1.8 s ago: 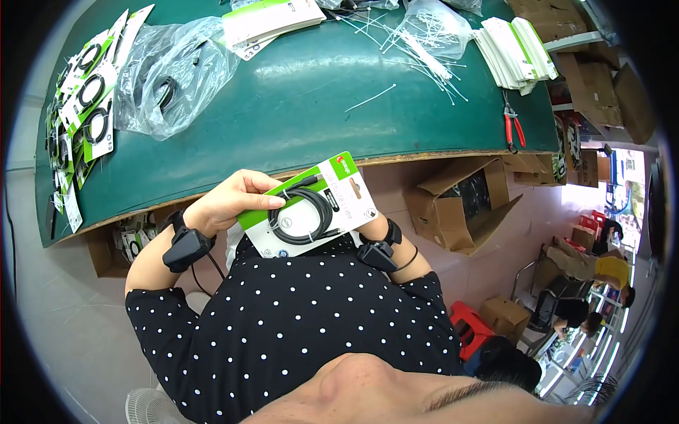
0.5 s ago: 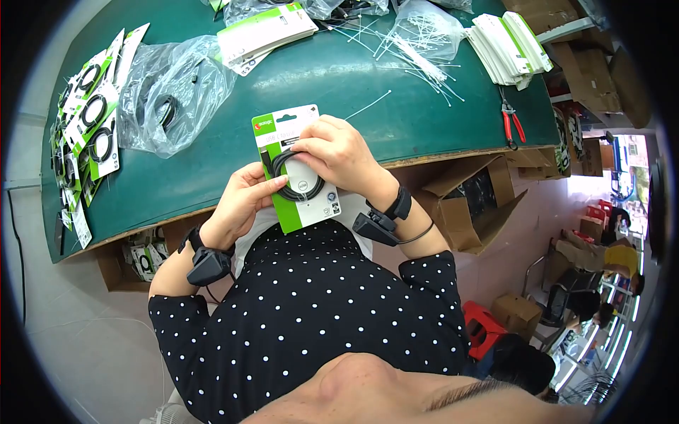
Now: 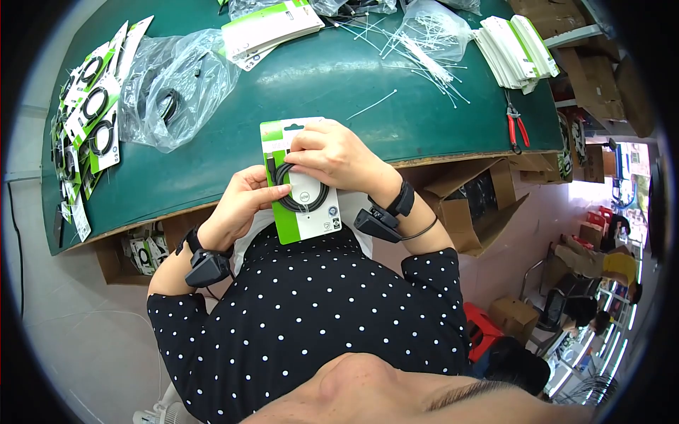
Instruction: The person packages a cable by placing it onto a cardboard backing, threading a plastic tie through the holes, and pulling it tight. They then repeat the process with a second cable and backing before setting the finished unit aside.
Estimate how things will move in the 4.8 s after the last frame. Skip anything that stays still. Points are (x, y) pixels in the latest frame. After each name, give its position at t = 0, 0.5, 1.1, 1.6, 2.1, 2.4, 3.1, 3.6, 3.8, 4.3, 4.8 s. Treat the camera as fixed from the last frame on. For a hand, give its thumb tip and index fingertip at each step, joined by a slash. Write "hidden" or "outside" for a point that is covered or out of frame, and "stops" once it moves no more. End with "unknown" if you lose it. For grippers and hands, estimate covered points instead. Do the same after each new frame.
green and white card with coiled cable: (300, 181) (300, 193) (287, 169) (284, 153) (285, 148) (270, 127) (267, 122) (276, 139) (275, 145) (273, 220) (289, 260)
white plastic zip tie: (373, 105) (373, 105) (373, 105) (373, 105) (373, 105) (373, 105) (373, 105) (360, 109) (356, 99) (322, 169) hidden
left hand: (286, 186)/(291, 173) (287, 193)/(291, 185) (276, 178)/(281, 169) (265, 160)/(271, 153) (280, 172)/(286, 166) (272, 151)/(278, 148) (269, 145)/(273, 142) (271, 164)/(275, 156) (273, 176)/(277, 161) (284, 210)/(287, 191) unknown
right hand: (297, 168)/(292, 158) (294, 180)/(288, 171) (305, 159)/(302, 144) (311, 151)/(313, 144) (302, 162)/(302, 155) (304, 156)/(315, 142) (311, 159)/(312, 151) (371, 108)/(370, 107) (369, 103)/(365, 100) (336, 162)/(331, 159) (329, 187)/(324, 182)

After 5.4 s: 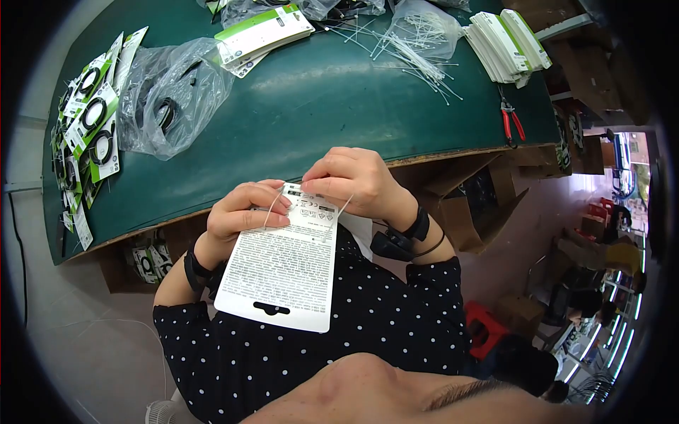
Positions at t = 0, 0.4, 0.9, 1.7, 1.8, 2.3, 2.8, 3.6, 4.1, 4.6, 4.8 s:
green and white card with coiled cable: (282, 259) (282, 259) (273, 145) (272, 165) (270, 167) (286, 154) (284, 152) (281, 144) (287, 130) (279, 127) (272, 122)
white plastic zip tie: hidden hidden hidden (308, 247) (306, 248) (314, 223) (316, 221) (293, 181) (290, 165) (291, 161) (295, 173)
left hand: (284, 243)/(288, 223) (283, 243)/(287, 222) (266, 172)/(274, 159) (262, 185)/(283, 176) (262, 185)/(282, 177) (274, 173)/(281, 166) (272, 170)/(281, 163) (274, 173)/(273, 157) (278, 165)/(272, 146) (271, 151)/(274, 135) (268, 157)/(265, 137)

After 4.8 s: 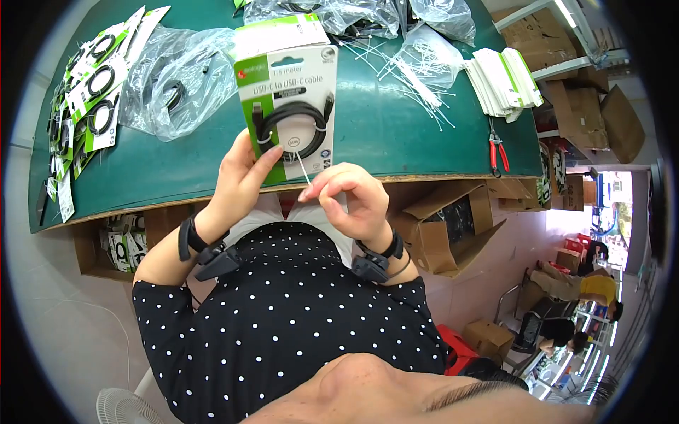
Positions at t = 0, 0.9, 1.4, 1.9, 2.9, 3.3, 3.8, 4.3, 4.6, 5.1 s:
green and white card with coiled cable: (289, 119) (306, 240) (306, 208) (286, 146) (283, 149) (282, 148) (285, 149) stops
left hand: (277, 152)/(276, 133) (274, 209)/(267, 210) (278, 194)/(271, 180) (274, 156)/(281, 152) (275, 160)/(285, 156) (275, 160)/(283, 156) (275, 158)/(283, 158) (276, 160)/(285, 158) stops
right hand: (325, 190)/(329, 191) (301, 240)/(296, 207) (306, 225)/(300, 205) (310, 170)/(306, 165) (306, 176)/(306, 170) (305, 177)/(306, 171) (306, 179)/(310, 173) (305, 182)/(308, 178) (305, 187)/(308, 183) (311, 184)/(310, 177)

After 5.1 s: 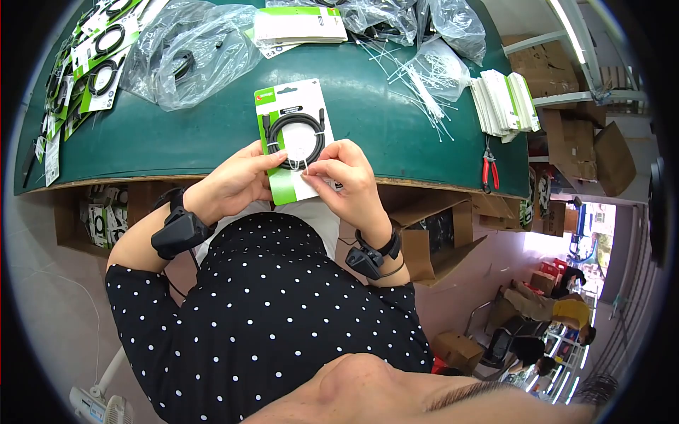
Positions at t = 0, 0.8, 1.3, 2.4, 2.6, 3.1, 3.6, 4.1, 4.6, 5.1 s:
green and white card with coiled cable: (295, 140) (298, 132) (303, 143) (302, 122) (303, 126) (310, 135) (305, 133) (281, 122) (159, 56) (86, 40)
white plastic zip tie: (301, 164) (288, 156) (292, 167) (293, 153) (294, 161) hidden hidden hidden hidden hidden
left hand: (286, 149)/(296, 147) (278, 140)/(291, 139) (280, 146)/(294, 146) (286, 137)/(292, 131) (286, 141)/(290, 135) (291, 158)/(291, 135) (285, 161)/(289, 137) (268, 135)/(273, 128) (133, 59)/(146, 54) (132, 49)/(137, 45)
right hand: (317, 174)/(318, 166) (317, 178)/(317, 165) (315, 172)/(317, 160) (313, 187)/(308, 174) (318, 194)/(313, 183) (333, 135)/(338, 119) (330, 133)/(336, 114) (295, 141)/(301, 139) (285, 132)/(286, 134) (286, 140)/(288, 142)

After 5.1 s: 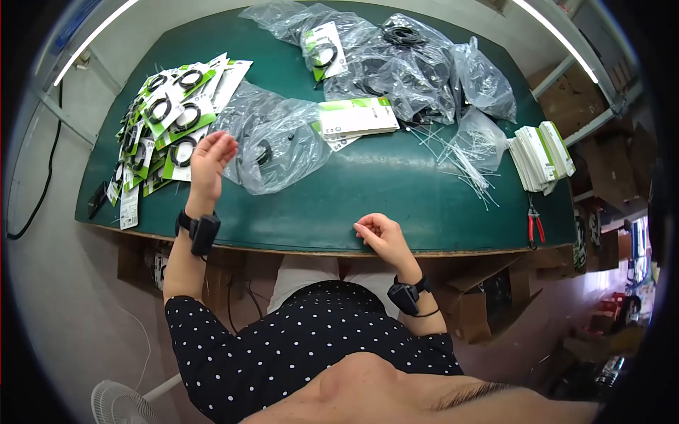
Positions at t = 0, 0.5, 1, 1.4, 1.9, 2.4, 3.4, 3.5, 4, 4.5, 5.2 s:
coiled black cable: (262, 152) (262, 152) (282, 147) (291, 147) (355, 218) (379, 241) (390, 195) (371, 196) (356, 205) (372, 255) (379, 223)
left hand: (218, 137)/(220, 132) (364, 138)/(366, 116) (293, 149)/(291, 134) (287, 161)/(285, 143) (336, 212)/(350, 197) (373, 259)/(393, 240) (380, 225)/(382, 200) (375, 212)/(379, 197) (343, 190)/(358, 213) (383, 284)/(380, 269) (362, 204)/(378, 194)
right hand: (358, 226)/(359, 227) (362, 232)/(364, 231) (363, 236)/(365, 235) (364, 235)/(366, 234) (394, 218)/(387, 213) (406, 228)/(399, 217) (395, 219)/(400, 203) (381, 224)/(384, 208) (392, 225)/(387, 221) (397, 237)/(393, 229) (404, 220)/(388, 217)

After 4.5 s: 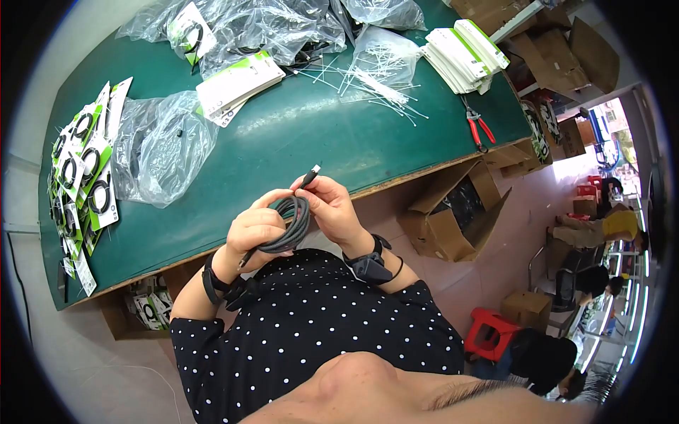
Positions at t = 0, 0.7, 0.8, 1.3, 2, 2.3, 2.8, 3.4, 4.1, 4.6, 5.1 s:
coiled black cable: (284, 223) (285, 184) (284, 181) (283, 178) (278, 184) (279, 191) (283, 208) (288, 212) (287, 217) (286, 216) (293, 222)
left hand: (293, 256)/(286, 240) (246, 176)/(268, 155) (246, 173)/(268, 153) (239, 176)/(260, 153) (239, 179)/(261, 159) (243, 180)/(268, 164) (261, 194)/(281, 183) (268, 190)/(289, 188) (248, 187)/(284, 186) (263, 190)/(283, 182) (266, 201)/(284, 200)
right hand: (301, 194)/(293, 187) (304, 172)/(289, 174) (305, 171)/(290, 175) (323, 163)/(295, 168) (334, 162)/(299, 169) (321, 168)/(296, 170) (294, 192)/(288, 204) (298, 182)/(295, 210) (318, 175)/(296, 210) (295, 183)/(292, 210) (295, 181)/(290, 205)

